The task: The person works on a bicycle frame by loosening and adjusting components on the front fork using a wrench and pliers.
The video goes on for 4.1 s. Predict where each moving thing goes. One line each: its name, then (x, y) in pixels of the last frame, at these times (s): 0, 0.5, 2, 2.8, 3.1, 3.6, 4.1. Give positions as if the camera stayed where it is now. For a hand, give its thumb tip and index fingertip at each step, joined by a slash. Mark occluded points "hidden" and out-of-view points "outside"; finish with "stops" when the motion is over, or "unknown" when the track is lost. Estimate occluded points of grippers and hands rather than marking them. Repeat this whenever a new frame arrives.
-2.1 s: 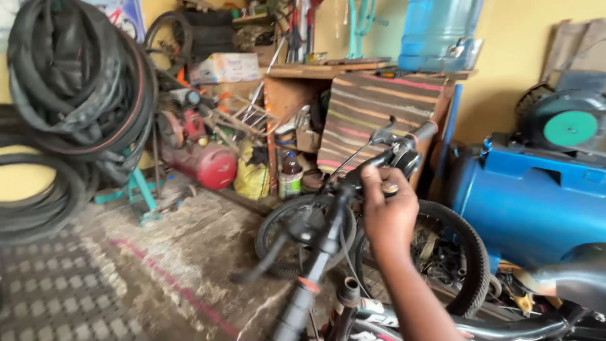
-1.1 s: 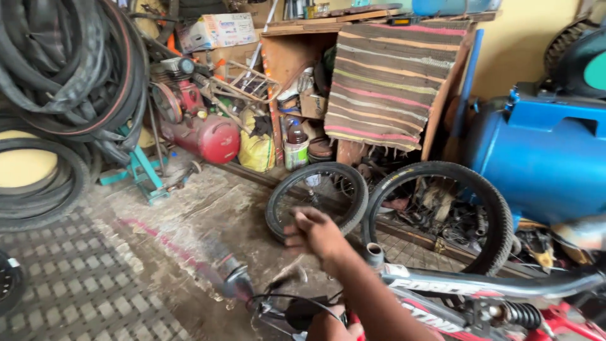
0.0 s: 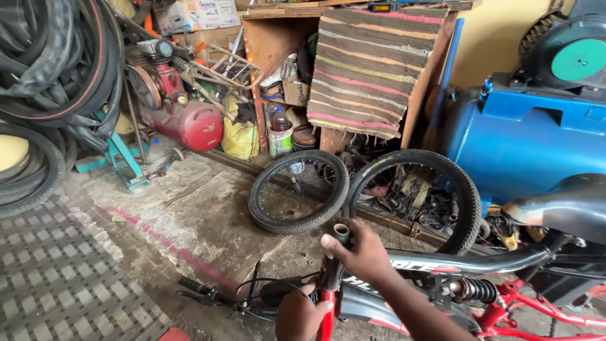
red and black bicycle frame: (454, 282) (457, 274) (465, 287) (469, 289) (479, 285) (496, 291) (516, 325)
metal headset locknut: (341, 232) (339, 227) (393, 248) (397, 250) hidden hidden hidden
threaded headset bearing ring: hidden hidden (336, 227) (336, 224) (337, 225) (341, 245) (341, 245)
left hand: (332, 304)/(322, 278) (332, 307)/(320, 280) (346, 236)/(333, 217) (346, 234)/(331, 216) (350, 232)/(331, 218) (390, 265)/(389, 227) (400, 301)/(416, 256)
right hand: (323, 238)/(336, 224) (324, 224)/(321, 237) (370, 256)/(379, 247) (379, 262)/(379, 242) (388, 253)/(382, 233) (397, 258)/(388, 231) (484, 238)/(478, 214)

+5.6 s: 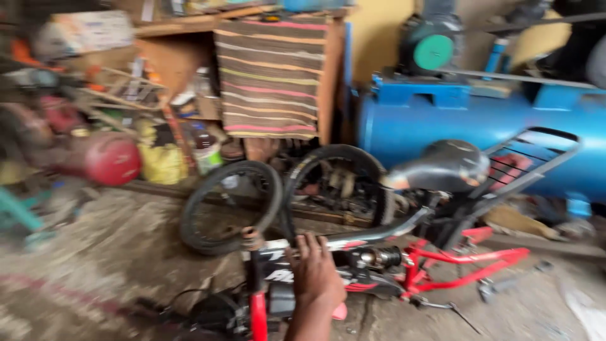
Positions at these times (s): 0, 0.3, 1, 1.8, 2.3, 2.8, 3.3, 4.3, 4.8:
red and black bicycle frame: (388, 254) (375, 257) (388, 258) (393, 250) (371, 257) (373, 253) (365, 256) (379, 261) (375, 254)
red-handled adjustable pliers: hidden hidden (303, 241) (330, 248) (302, 252) (302, 253) (294, 254) (283, 258) (283, 256)
left hand: (335, 279)/(317, 234) (323, 279)/(309, 237) (279, 229)/(297, 242) (304, 234)/(310, 243) (276, 225)/(289, 236) (285, 276)/(291, 275) (279, 284)/(270, 280) (269, 263)/(239, 246) (267, 254)/(244, 234)

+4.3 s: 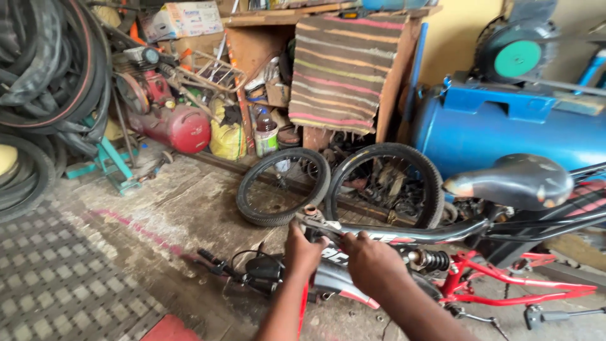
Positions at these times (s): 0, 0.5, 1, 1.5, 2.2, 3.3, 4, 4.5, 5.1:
red and black bicycle frame: (431, 256) (428, 249) (426, 247) (423, 248) (434, 253) (437, 248) (419, 248) (440, 255) (436, 248)
red-handled adjustable pliers: (339, 234) (340, 232) (348, 235) (352, 225) (351, 236) (349, 232) (357, 210) (357, 234) (371, 211)
threaded headset bearing ring: (311, 218) (310, 214) (315, 218) (315, 219) (315, 223) (310, 219) (327, 217) (323, 226) (319, 220)
left hand: (323, 238)/(298, 218) (321, 231)/(302, 209) (334, 229)/(324, 219) (330, 230)/(310, 215) (325, 277)/(299, 267) (310, 273)/(307, 273) (307, 272)/(299, 269) (308, 283)/(294, 278) (330, 220)/(322, 203)
right hand: (353, 253)/(353, 238) (358, 258)/(358, 244) (363, 250)/(372, 244) (373, 230)/(367, 218) (361, 246)/(369, 239) (370, 241)/(362, 227) (376, 207)/(367, 194) (371, 233)/(378, 229) (368, 227)/(373, 215)

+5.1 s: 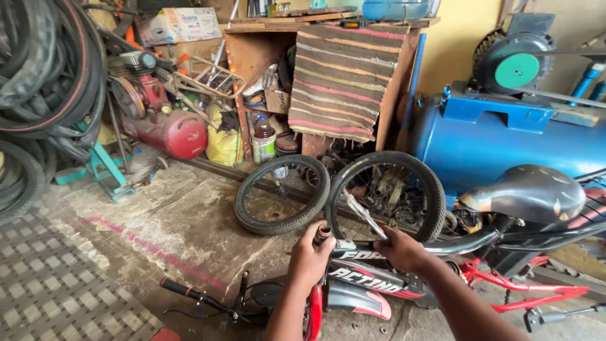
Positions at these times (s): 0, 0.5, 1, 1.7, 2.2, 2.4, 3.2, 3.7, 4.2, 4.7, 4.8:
red and black bicycle frame: (445, 267) (453, 268) (444, 265) (435, 260) (434, 256) (433, 255) (436, 255) (436, 261) (434, 263) (430, 261) (429, 262)
red-handled adjustable pliers: (374, 225) (368, 228) (364, 226) (363, 227) (361, 227) (359, 225) (360, 226) (361, 230) (366, 229) (362, 232) (360, 232)

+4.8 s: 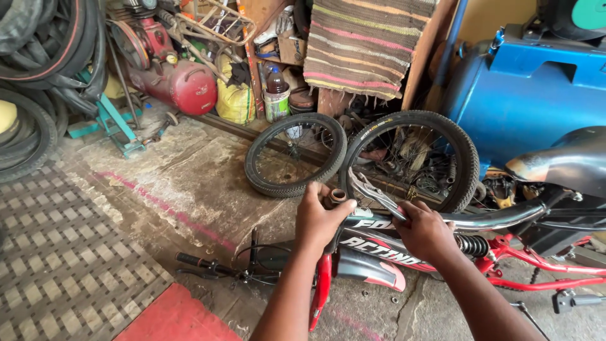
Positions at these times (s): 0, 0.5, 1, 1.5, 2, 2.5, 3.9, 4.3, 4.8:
left hand: (354, 204)/(335, 191) (361, 202)/(341, 187) (357, 207)/(347, 190) (347, 207)/(346, 189) (349, 205)/(338, 192) (356, 204)/(334, 185) (352, 207)/(342, 194) (350, 207)/(347, 193) (352, 204)/(342, 191)

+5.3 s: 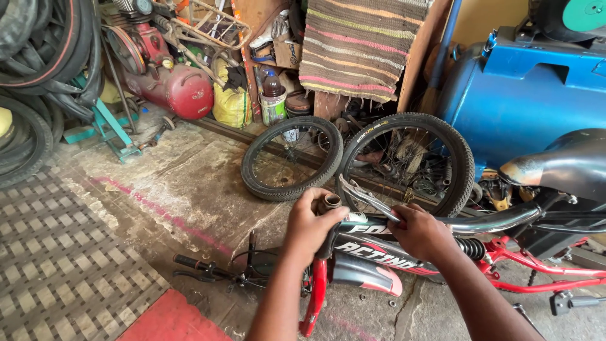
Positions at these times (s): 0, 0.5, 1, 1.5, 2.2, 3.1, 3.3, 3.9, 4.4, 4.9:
left hand: (348, 209)/(334, 197) (344, 211)/(329, 196) (346, 210)/(333, 185) (344, 210)/(339, 192) (345, 209)/(337, 187) (345, 207)/(334, 186) (340, 208)/(335, 191) (342, 210)/(331, 186) (343, 207)/(327, 180) (347, 193)/(332, 182)

